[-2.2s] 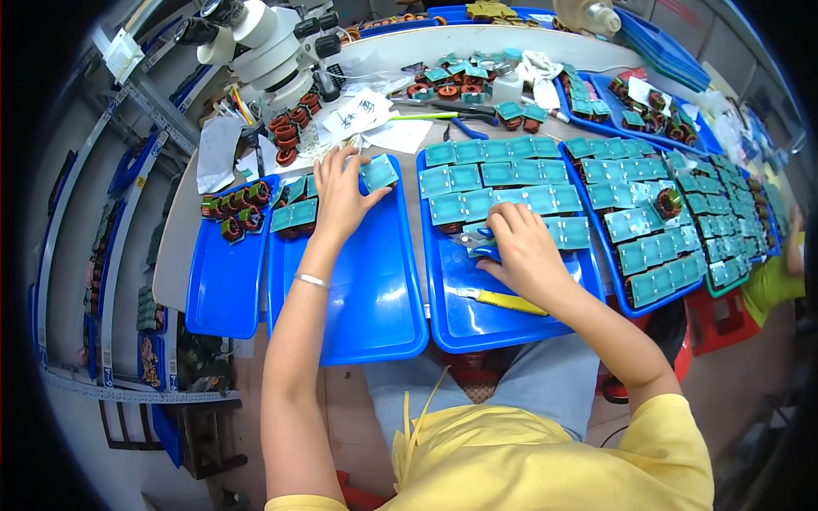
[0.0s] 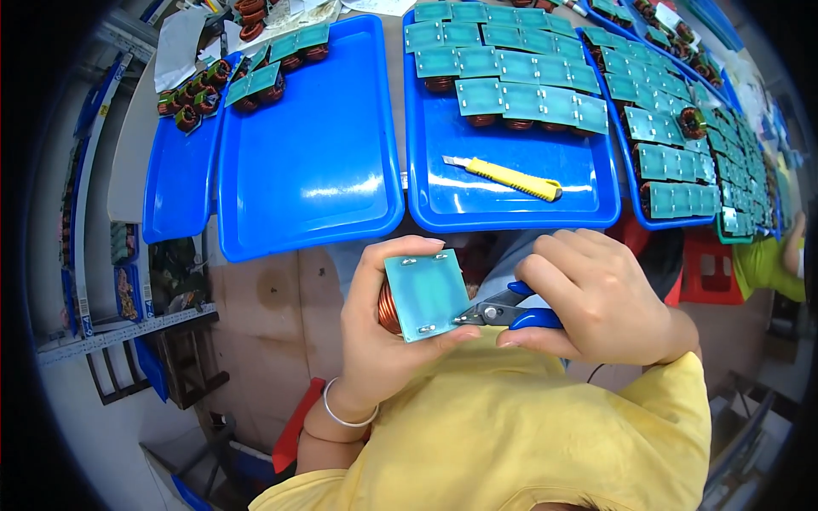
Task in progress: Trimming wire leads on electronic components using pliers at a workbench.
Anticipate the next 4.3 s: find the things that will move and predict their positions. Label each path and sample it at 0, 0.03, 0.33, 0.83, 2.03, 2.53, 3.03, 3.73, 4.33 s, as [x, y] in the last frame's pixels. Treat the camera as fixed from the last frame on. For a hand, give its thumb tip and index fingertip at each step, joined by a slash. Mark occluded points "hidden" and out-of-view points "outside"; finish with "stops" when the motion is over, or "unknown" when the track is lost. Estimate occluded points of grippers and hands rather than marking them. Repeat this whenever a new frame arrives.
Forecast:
blue-handled cutting pliers: [501, 313] [501, 314] [503, 322] [454, 287] [472, 344] [466, 325] [446, 294] [483, 304] [482, 311]
green board with copper coil: [426, 295] [427, 297] [430, 305] [427, 290] [428, 321] [430, 306] [429, 309] [428, 330] [434, 340]
left hand: [480, 335]/[430, 246] [480, 336]/[430, 248] [482, 343]/[434, 256] [445, 295]/[438, 293] [466, 372]/[428, 286] [459, 332]/[435, 283] [437, 293]/[438, 307] [461, 375]/[435, 295] [467, 385]/[442, 297]
right hand: [504, 339]/[530, 279] [505, 340]/[532, 280] [505, 345]/[531, 292] [456, 298]/[483, 303] [474, 371]/[502, 321] [467, 350]/[488, 309] [442, 299]/[465, 308] [484, 330]/[512, 291] [486, 336]/[510, 291]

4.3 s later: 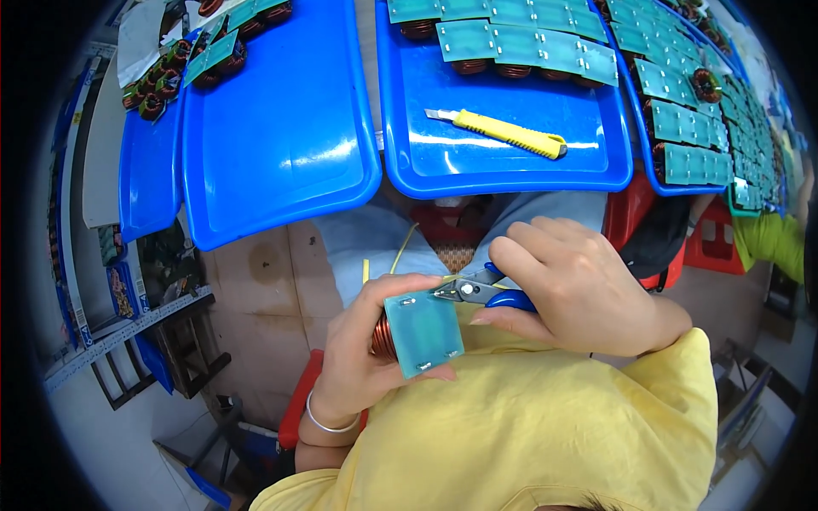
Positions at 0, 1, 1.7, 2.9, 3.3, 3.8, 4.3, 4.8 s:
blue-handled cutting pliers: [478, 291] [461, 268] [466, 288] [461, 268] [446, 280] [402, 64] [490, 126] [292, 148]
yellow utility knife: [501, 133] [501, 133] [501, 133] [501, 133] [501, 133] [476, 126] [452, 120] [268, 145]
green board with copper coil: [421, 332] [427, 293] [433, 319] [424, 281] [415, 299] [405, 59] [416, 45] [416, 45]
left hand: [463, 377]/[429, 278] [461, 335]/[432, 254] [468, 363]/[441, 269] [431, 281]/[440, 274] [378, 322]/[455, 269] [259, 128]/[247, 104] [241, 71]/[226, 33] [241, 82]/[233, 53]
right hand: [483, 321]/[511, 268] [457, 297]/[492, 259] [468, 320]/[499, 270] [460, 297]/[470, 273] [449, 342]/[439, 265] [432, 86]/[426, 41] [508, 151]/[505, 113] [319, 171]/[313, 131]

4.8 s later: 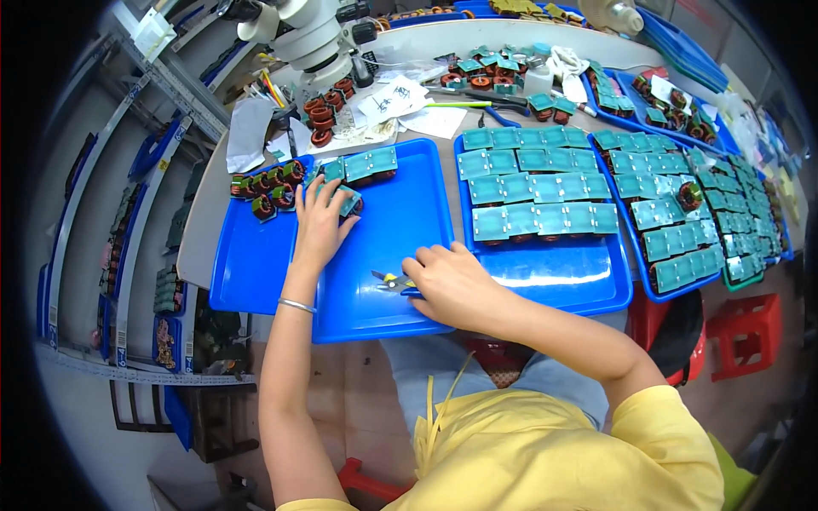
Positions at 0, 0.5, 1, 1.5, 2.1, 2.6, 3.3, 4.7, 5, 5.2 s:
blue-handled cutting pliers: [404, 284] [487, 258] [546, 298] [551, 353] [599, 283] [593, 289] [554, 369] [543, 406] [537, 402] [522, 384]
green board with copper coil: [346, 201] [386, 231] [491, 313] [482, 325] [483, 341] [485, 334] [477, 365] [491, 395] [490, 393] [485, 378]
left hand: [351, 218]/[349, 193] [400, 248]/[368, 182] [503, 337]/[444, 257] [501, 356]/[469, 306] [470, 362]/[476, 314] [484, 360]/[480, 308] [512, 385]/[468, 323] [528, 425]/[491, 343] [528, 420]/[486, 349] [506, 390]/[487, 361]
right hand: [421, 303]/[420, 275] [472, 287]/[472, 253] [517, 341]/[510, 311] [523, 373]/[531, 326] [618, 297]/[596, 267] [613, 309]/[589, 278] [554, 390]/[549, 351] [543, 427]/[557, 377] [539, 423]/[550, 385] [521, 398]/[537, 385]

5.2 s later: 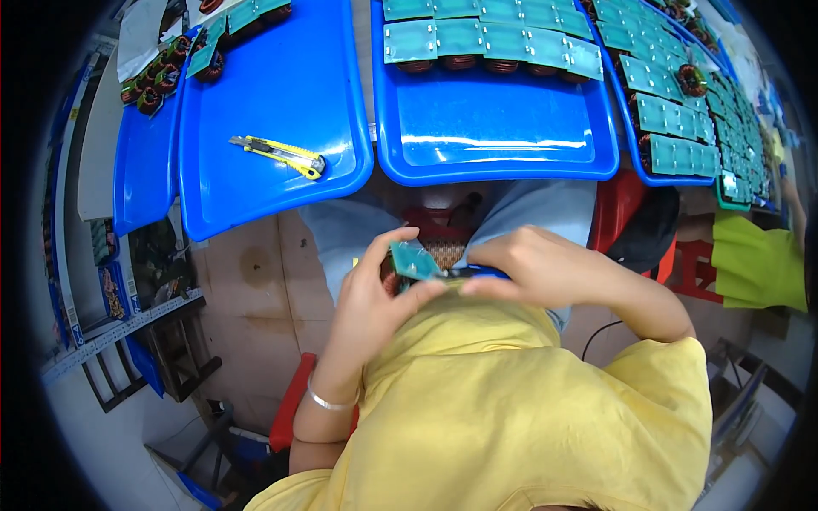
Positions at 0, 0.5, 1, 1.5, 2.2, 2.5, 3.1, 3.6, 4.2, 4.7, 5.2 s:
blue-handled cutting pliers: [465, 272] [455, 254] [455, 299] [459, 310] [435, 261] [464, 255] [471, 271] [471, 272] [455, 249] [455, 276] [460, 283]
green board with copper coil: [413, 263] [398, 258] [408, 283] [412, 288] [410, 268] [402, 262] [418, 301] [422, 304] [415, 271] [426, 299] [430, 309]
left hand: [443, 280]/[416, 237] [414, 259]/[407, 245] [448, 322]/[401, 246] [456, 332]/[404, 251] [422, 269]/[418, 261] [412, 263]/[413, 245] [463, 348]/[410, 263] [462, 347]/[413, 265] [440, 294]/[421, 253] [465, 357]/[421, 263] [467, 355]/[434, 270]
right hand: [464, 293]/[487, 273] [459, 268]/[462, 252] [468, 329]/[478, 270] [469, 339]/[485, 280] [441, 261]/[455, 274] [471, 275]/[484, 244] [480, 294]/[505, 248] [480, 296]/[499, 251] [458, 265]/[475, 241] [462, 298]/[487, 257] [470, 312]/[490, 263]

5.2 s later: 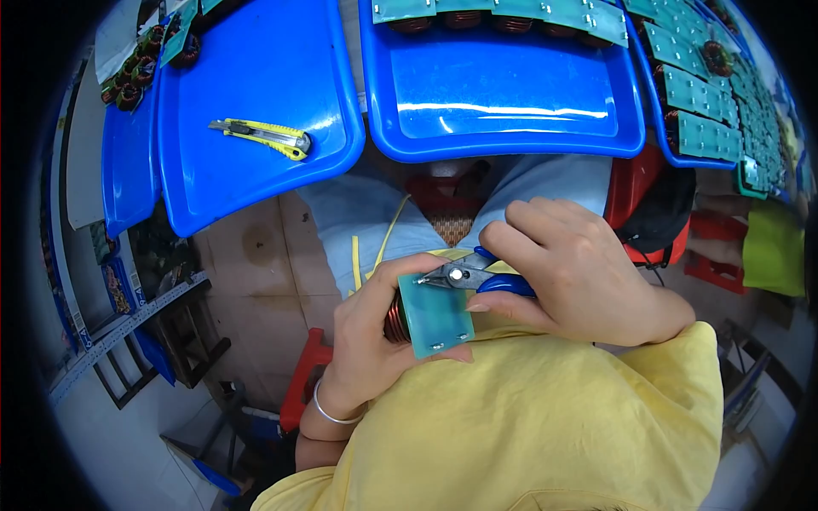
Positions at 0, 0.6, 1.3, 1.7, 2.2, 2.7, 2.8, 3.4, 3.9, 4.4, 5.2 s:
blue-handled cutting pliers: [468, 275] [470, 271] [476, 329] [480, 339] [478, 310] [515, 319] [522, 313] [614, 75] [696, 112] [633, 128] [530, 239]
green board with copper coil: [433, 312] [427, 282] [423, 303] [425, 314] [421, 294] [467, 292] [480, 268] [614, 60] [619, 68] stops
green board with copper coil: hidden hidden hidden hidden hidden outside outside outside outside [508, 297] [333, 248]
left hand: [475, 353]/[437, 260] [466, 326]/[431, 250] [472, 360]/[418, 254] [471, 364]/[421, 261] [463, 340]/[421, 257] [489, 324]/[478, 202] [474, 288]/[500, 183] outside [320, 128]/[364, 29] [353, 265]/[469, 168] [397, 252]/[357, 136]
right hand: [479, 307]/[502, 251] [476, 304]/[498, 258] [481, 362]/[510, 295] [488, 364]/[506, 307] [492, 345]/[515, 291] [515, 341]/[510, 290] [529, 324]/[528, 274] [623, 104]/[637, 68] [626, 126]/[667, 96] [534, 306]/[573, 155] [532, 303]/[549, 180]

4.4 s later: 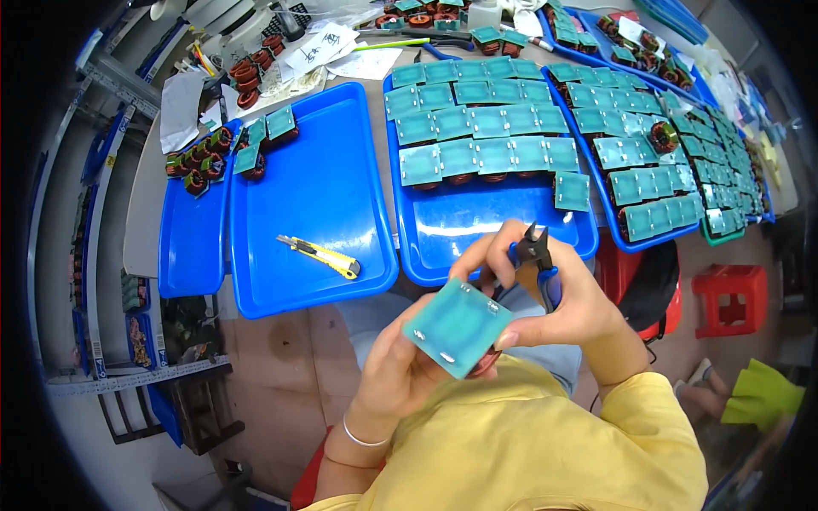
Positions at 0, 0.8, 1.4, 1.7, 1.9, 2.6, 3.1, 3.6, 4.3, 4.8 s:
blue-handled cutting pliers: [536, 255] [494, 324] [487, 355] [485, 362] [479, 354] [467, 324] [473, 344] [475, 349] [467, 352] [469, 378]
green board with copper coil: [456, 327] [402, 318] [407, 347] [412, 353] [422, 338] [422, 342] [429, 363] [433, 370] [440, 368] [430, 357]
left hand: [403, 332]/[462, 287] [422, 331]/[398, 269] [467, 381]/[379, 290] [467, 386]/[392, 304] [460, 365]/[415, 309] [436, 352]/[419, 323] [456, 394]/[415, 334] [469, 418]/[419, 344] [474, 410]/[430, 341] [463, 397]/[417, 332]
right hand: [490, 352]/[506, 277] [497, 358]/[504, 290] [494, 380]/[499, 321] [490, 390]/[499, 331] [484, 376]/[491, 341] [472, 339]/[482, 315] [483, 365]/[492, 328] [486, 371]/[494, 329] [477, 376]/[486, 329] [479, 398]/[491, 357]

